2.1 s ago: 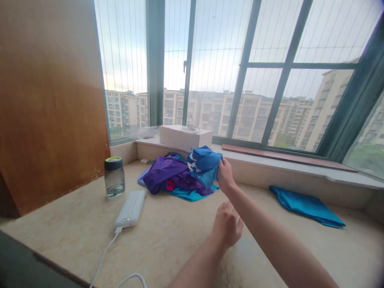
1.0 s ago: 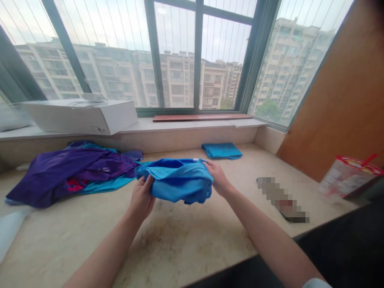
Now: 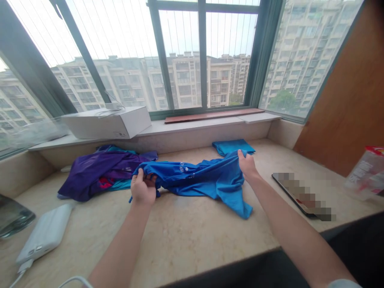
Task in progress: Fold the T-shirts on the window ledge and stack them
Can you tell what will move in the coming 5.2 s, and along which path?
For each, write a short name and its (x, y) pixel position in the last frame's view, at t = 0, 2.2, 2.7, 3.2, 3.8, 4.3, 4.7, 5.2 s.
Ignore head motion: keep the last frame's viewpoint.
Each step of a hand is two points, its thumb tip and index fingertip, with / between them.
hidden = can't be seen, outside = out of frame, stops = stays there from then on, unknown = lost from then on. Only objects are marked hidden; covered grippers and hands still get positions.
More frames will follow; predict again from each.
blue Yantai Marathon T-shirt: (195, 179) (185, 123) (188, 179) (205, 229) (207, 225) (206, 222) (205, 224) (206, 225)
left hand: (142, 166)/(141, 171) (61, 46)/(69, 35) (96, 201)/(104, 217) outside/(181, 264) (188, 191)/(187, 187) (187, 181)/(184, 170) (187, 181)/(181, 169) (186, 181)/(177, 168)

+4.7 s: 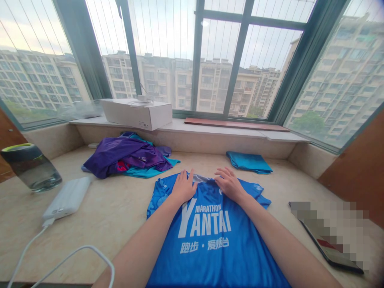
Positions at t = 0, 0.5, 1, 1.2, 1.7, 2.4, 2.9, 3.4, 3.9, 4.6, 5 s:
blue Yantai Marathon T-shirt: (207, 232) (208, 234) (207, 235) (208, 236) (209, 235) (202, 226) (203, 227) (204, 228) stops
left hand: (196, 183)/(192, 170) (195, 182)/(189, 168) (194, 187)/(186, 177) (195, 186)/(187, 177) (191, 182)/(186, 174) (215, 179)/(213, 169) (225, 188)/(223, 179) (223, 188)/(223, 180) (222, 189)/(222, 181) (230, 194)/(232, 186) (219, 181)/(219, 182)
right hand: (216, 182)/(213, 183) (220, 185)/(217, 181) (220, 189)/(220, 192) (222, 181)/(222, 184) (214, 189)/(213, 180) (248, 181)/(247, 182) (258, 185)/(259, 184) (247, 180)/(244, 180) (240, 192)/(238, 184) (238, 186)/(240, 184) (251, 180)/(251, 180)

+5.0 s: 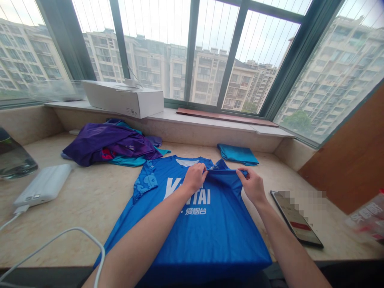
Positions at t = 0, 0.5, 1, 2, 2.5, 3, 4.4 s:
left hand: (207, 172)/(207, 173) (203, 173)/(205, 169) (204, 174)/(206, 169) (212, 175)/(213, 169) (208, 176)/(212, 172) (203, 175)/(207, 173) (182, 172)/(180, 172)
right hand: (236, 170)/(237, 171) (225, 181)/(221, 180) (222, 180)/(223, 182) (211, 193)/(209, 177) (216, 197)/(213, 196) (219, 184)/(213, 177) (203, 179)/(207, 170)

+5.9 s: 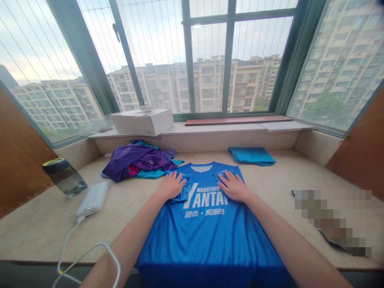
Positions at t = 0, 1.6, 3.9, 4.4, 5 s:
blue Yantai Marathon T-shirt: (204, 218) (208, 206) hidden hidden (220, 219)
folded teal T-shirt: (251, 156) hidden (266, 156) stops
left hand: (185, 182)/(183, 176) (192, 165)/(189, 160) unknown

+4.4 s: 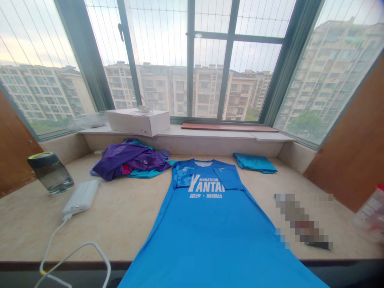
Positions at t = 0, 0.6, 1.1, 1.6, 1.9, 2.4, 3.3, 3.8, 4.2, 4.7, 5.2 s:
blue Yantai Marathon T-shirt: hidden (212, 218) (209, 213) (208, 199) (207, 195) (207, 202) (211, 215) (227, 218) (246, 221) (207, 208) (198, 199)

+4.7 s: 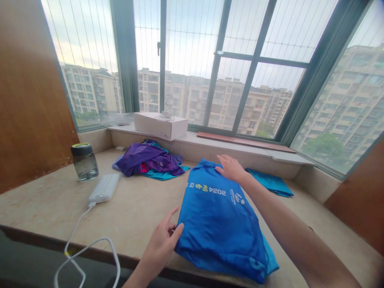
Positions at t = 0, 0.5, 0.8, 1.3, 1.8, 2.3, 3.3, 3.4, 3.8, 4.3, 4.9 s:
blue Yantai Marathon T-shirt: (221, 220) (212, 209) (213, 214) (214, 216) (214, 221) (219, 228) (213, 213) (213, 212) (223, 205) (225, 196) (218, 192)
left hand: (186, 221)/(182, 209) (192, 255)/(196, 232) (189, 270)/(194, 242) (186, 267)/(192, 250) (174, 269)/(190, 258) (172, 254)/(186, 243) (190, 185)/(193, 181) (189, 185)/(193, 182) (199, 192)/(202, 192) (206, 206)/(211, 204) (206, 207)/(210, 200)
right hand: (217, 167)/(217, 158) (241, 262)/(230, 236) (254, 273)/(243, 262) (265, 273)/(251, 262) outside/(246, 271) outside/(273, 285) (230, 214)/(226, 202) (229, 215)/(225, 201) (229, 198)/(226, 195) (221, 204)/(218, 195) (233, 224)/(224, 207)

